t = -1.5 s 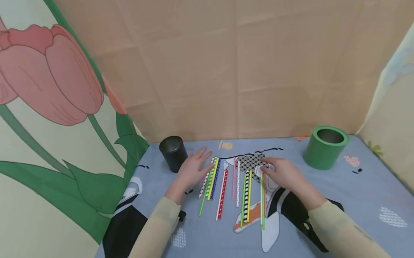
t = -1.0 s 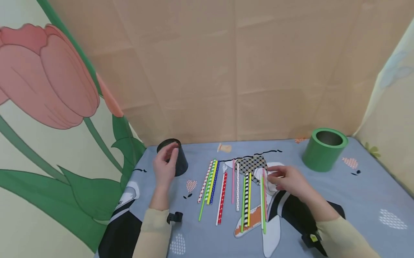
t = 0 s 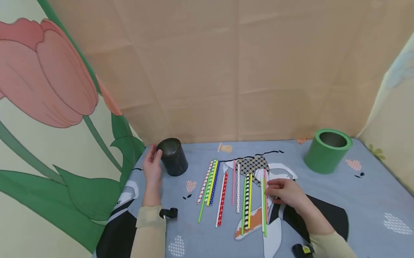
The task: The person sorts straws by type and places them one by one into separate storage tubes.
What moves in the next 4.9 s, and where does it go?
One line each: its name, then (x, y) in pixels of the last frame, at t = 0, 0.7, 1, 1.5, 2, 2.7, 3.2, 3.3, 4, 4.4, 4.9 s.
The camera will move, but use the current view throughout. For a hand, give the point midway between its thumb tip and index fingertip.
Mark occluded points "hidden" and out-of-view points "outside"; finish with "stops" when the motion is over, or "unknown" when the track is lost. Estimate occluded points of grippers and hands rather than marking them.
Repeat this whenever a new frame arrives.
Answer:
pink plastic straw: (267, 196) (266, 195) (266, 196) (267, 196) (268, 196) (269, 197) (270, 197) (271, 197) (271, 181) (256, 167) (239, 159)
right hand: (274, 186) (275, 186) (275, 188) (275, 188) (276, 189) (277, 192) (277, 191) (276, 191) (275, 172) (261, 159) (247, 150)

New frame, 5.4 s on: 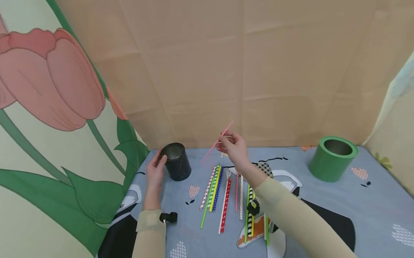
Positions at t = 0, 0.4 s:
pink plastic straw: (217, 143) (196, 132)
right hand: (228, 135) (207, 126)

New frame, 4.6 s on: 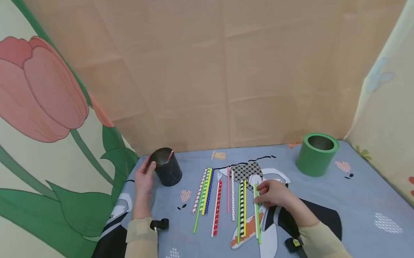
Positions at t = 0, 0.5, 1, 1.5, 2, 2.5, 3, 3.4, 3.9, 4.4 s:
green plastic straw: (258, 214) (259, 214) (260, 214) (261, 214) (262, 213) (262, 214) (264, 212) (267, 210) (270, 209) (270, 200)
right hand: (264, 196) (264, 197) (265, 198) (266, 199) (265, 199) (265, 199) (266, 198) (267, 196) (268, 193) (270, 184)

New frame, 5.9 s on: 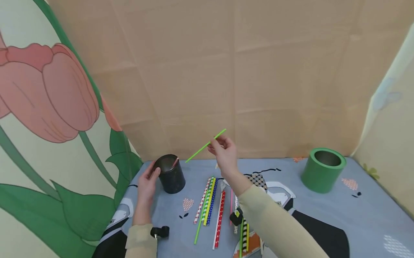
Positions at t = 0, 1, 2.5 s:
green plastic straw: (206, 145) (182, 150) (174, 162)
right hand: (220, 139) (193, 143) (193, 156)

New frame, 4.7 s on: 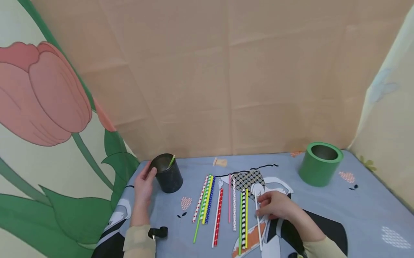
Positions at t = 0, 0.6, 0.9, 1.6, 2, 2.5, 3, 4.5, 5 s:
white plastic straw: (258, 222) (258, 223) (258, 222) (257, 222) (258, 223) (258, 223) (264, 221) (260, 214) (262, 199)
right hand: (264, 207) (265, 209) (264, 209) (263, 209) (264, 210) (263, 210) (266, 211) (260, 193) (250, 173)

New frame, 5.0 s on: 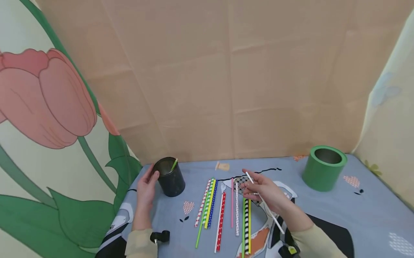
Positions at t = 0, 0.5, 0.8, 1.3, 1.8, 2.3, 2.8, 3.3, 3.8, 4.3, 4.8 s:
white plastic straw: (265, 203) (260, 197) (249, 193) (222, 165) (195, 158) (184, 158) (180, 159) (173, 167) stops
right hand: (253, 176) (258, 171) (258, 169) (241, 153) (207, 148) (191, 146) (187, 150) (192, 151) (216, 157) (254, 183) (259, 203)

